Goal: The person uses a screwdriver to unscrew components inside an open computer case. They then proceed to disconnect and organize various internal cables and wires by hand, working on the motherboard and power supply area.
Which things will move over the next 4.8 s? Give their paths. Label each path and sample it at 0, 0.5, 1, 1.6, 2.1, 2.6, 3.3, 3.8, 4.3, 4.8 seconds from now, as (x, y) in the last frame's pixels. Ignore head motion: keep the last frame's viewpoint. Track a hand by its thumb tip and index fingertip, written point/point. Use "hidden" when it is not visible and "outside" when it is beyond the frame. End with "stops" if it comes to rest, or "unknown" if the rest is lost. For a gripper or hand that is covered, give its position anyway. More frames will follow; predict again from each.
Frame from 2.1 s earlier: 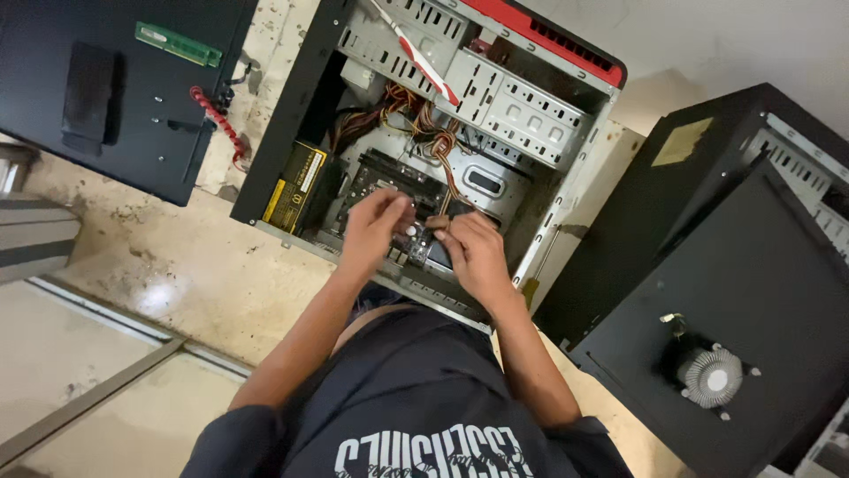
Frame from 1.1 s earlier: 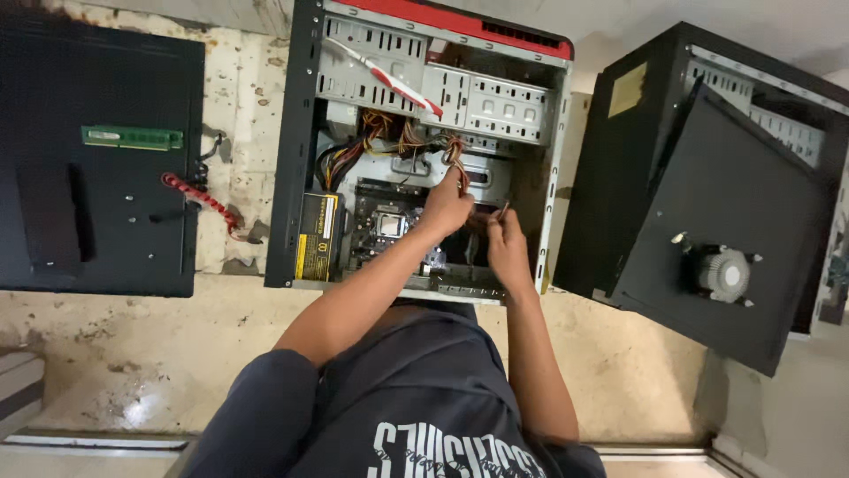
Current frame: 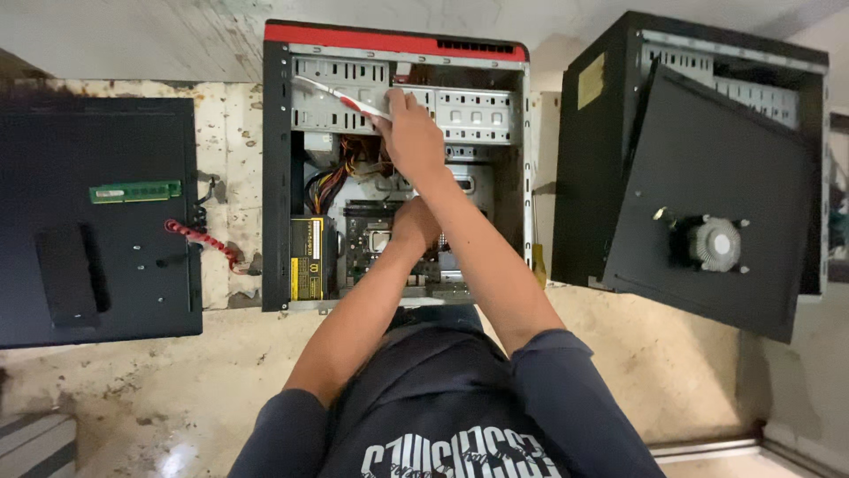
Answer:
red and white toothbrush: (348, 101) (530, 78) (432, 78) (341, 117) (461, 144) (489, 140) (498, 134) (549, 184) (570, 156) (597, 149)
bundle of thin multicolored wires: (433, 178) (431, 168) (420, 171) (427, 170) (434, 169) (431, 170) (427, 168) stops
left hand: (445, 213)/(436, 195) (445, 211)/(433, 186) (439, 208)/(434, 197) (450, 213)/(442, 205) (445, 216)/(437, 193) (441, 217)/(432, 189) (444, 211)/(430, 184) (428, 184)/(428, 174) stops
right hand: (377, 116)/(388, 101) (515, 108)/(529, 90) (425, 111)/(428, 93) (355, 146)/(349, 132) (470, 169)/(479, 154) (468, 176)/(474, 160) (491, 166)/(496, 152) (559, 202)/(558, 186) (580, 180)/(589, 173) (601, 188)/(602, 190)

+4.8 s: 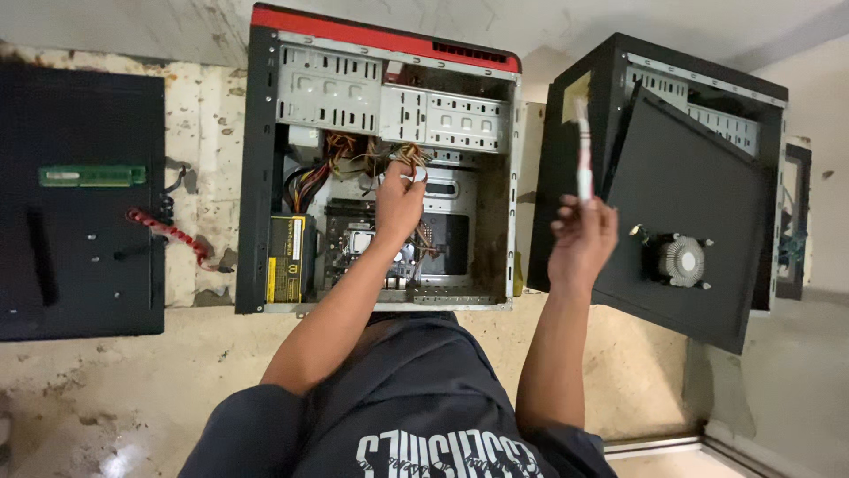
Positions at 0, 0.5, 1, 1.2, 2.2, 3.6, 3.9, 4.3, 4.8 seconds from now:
red and white toothbrush: (584, 162) (547, 163) hidden hidden hidden hidden hidden hidden hidden
bundle of thin multicolored wires: (413, 166) (413, 163) (406, 164) (405, 163) (419, 189) (415, 192) (414, 195) (423, 186) (416, 182)
left hand: (417, 186)/(418, 175) (418, 190)/(419, 178) (411, 187)/(414, 176) (408, 191)/(407, 179) (429, 202)/(434, 184) (113, 301)/(117, 296) (115, 295)/(112, 296) (122, 267)/(119, 261) (416, 230)/(419, 213)
right hand: (587, 201)/(588, 203) (568, 193)/(570, 194) (505, 212)/(510, 205) (537, 204)/(547, 192) (466, 218)/(452, 210) (487, 222)/(482, 221) (487, 232)/(480, 237) (474, 233)/(482, 206) (444, 216)/(448, 198)

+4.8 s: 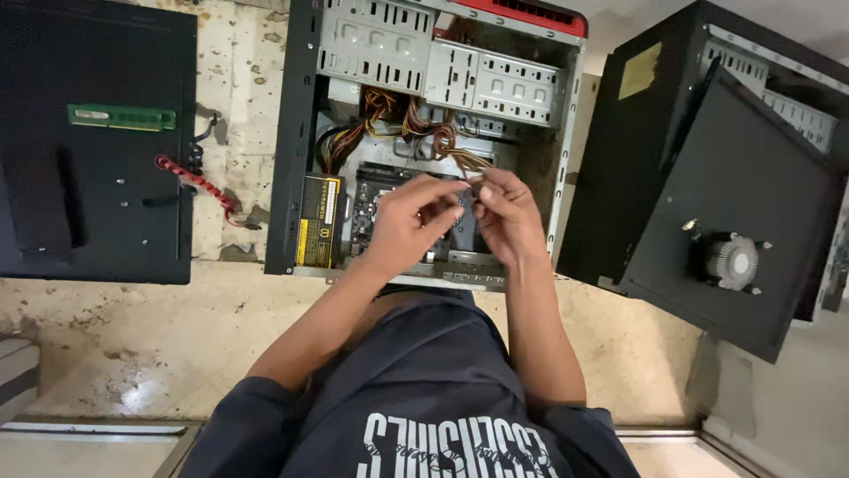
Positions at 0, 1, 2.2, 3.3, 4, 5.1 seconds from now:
left hand: (457, 206)/(464, 188) (392, 167)/(401, 164) (401, 175)/(406, 172) (402, 167)/(409, 165) stops
right hand: (483, 192)/(488, 173) (485, 176)/(483, 171) (531, 168)/(521, 161) (488, 198)/(482, 189) (470, 224)/(470, 215) (471, 222)/(471, 215)

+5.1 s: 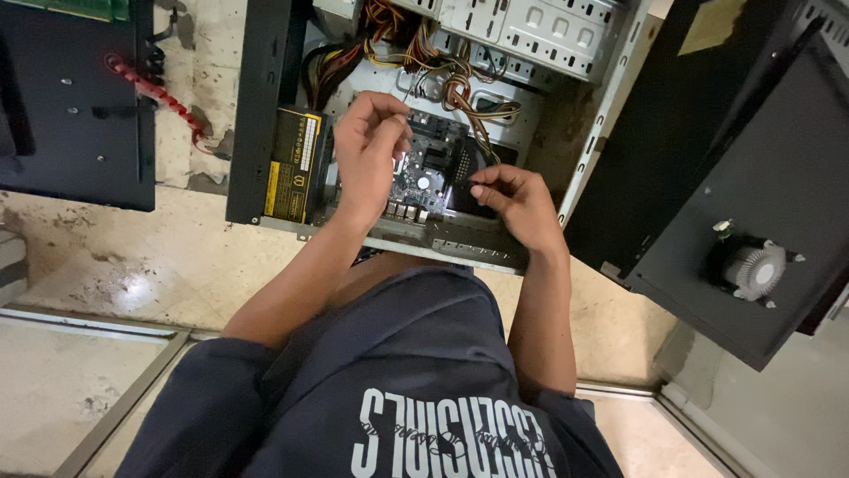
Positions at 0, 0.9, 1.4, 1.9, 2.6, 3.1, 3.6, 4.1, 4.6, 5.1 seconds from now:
bundle of thin multicolored wires: (468, 112) (461, 110) (462, 108) (453, 111) (447, 115) (448, 117) (444, 115) (442, 110) (448, 104) (450, 110)
right hand: (473, 190)/(474, 180) (471, 202)/(471, 194) (467, 201)/(467, 193) (446, 207)/(461, 204) (439, 200)/(456, 205) (444, 200)/(457, 203) (437, 199)/(442, 207) (460, 199)/(460, 200) (450, 194)/(456, 198) (493, 152)/(497, 131)

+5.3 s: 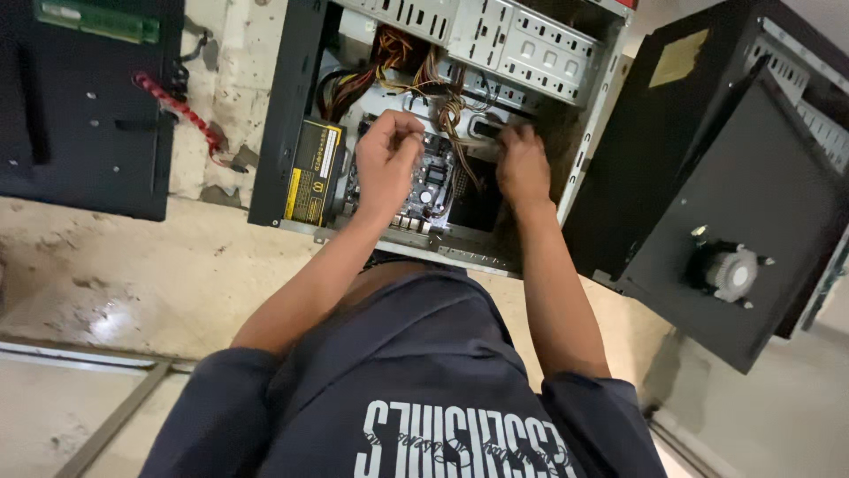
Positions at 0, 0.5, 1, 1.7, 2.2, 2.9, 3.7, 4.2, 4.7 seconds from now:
left hand: (411, 141)/(422, 134) (463, 193)/(472, 164) (427, 133)/(429, 134) (420, 134)/(431, 141) (418, 132)/(428, 140) (418, 135)/(429, 143) (423, 136)/(430, 146) (423, 138)/(431, 146) (425, 144)/(429, 138)
right hand: (499, 152)/(502, 144) (495, 144)/(496, 145) (466, 198)/(478, 188) (504, 155)/(494, 147) (506, 155)/(494, 143) (504, 157)/(495, 142) (499, 160)/(490, 141) (481, 171)/(487, 159) (468, 202)/(487, 185)

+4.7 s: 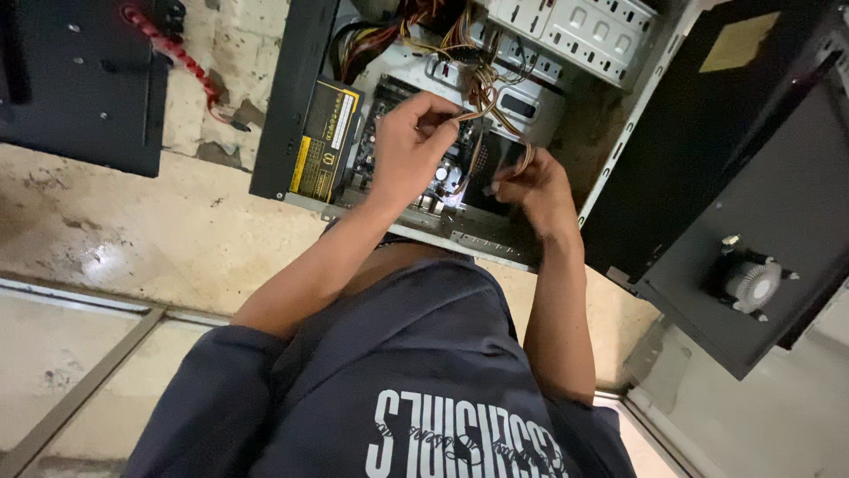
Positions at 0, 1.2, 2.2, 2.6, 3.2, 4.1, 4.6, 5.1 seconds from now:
left hand: (454, 123)/(460, 116) (454, 128)/(462, 117) (454, 127)/(462, 115) (456, 128)/(463, 114) (453, 128)/(461, 116) (451, 121)/(460, 111) (450, 114)/(457, 107) (452, 113)/(458, 99)
right hand: (489, 187)/(512, 170) (476, 198)/(479, 181) (485, 205)/(485, 181) (483, 179)/(485, 171) (493, 190)/(489, 192) (454, 187)/(450, 183) (452, 180)/(452, 171) (453, 185)/(458, 189)

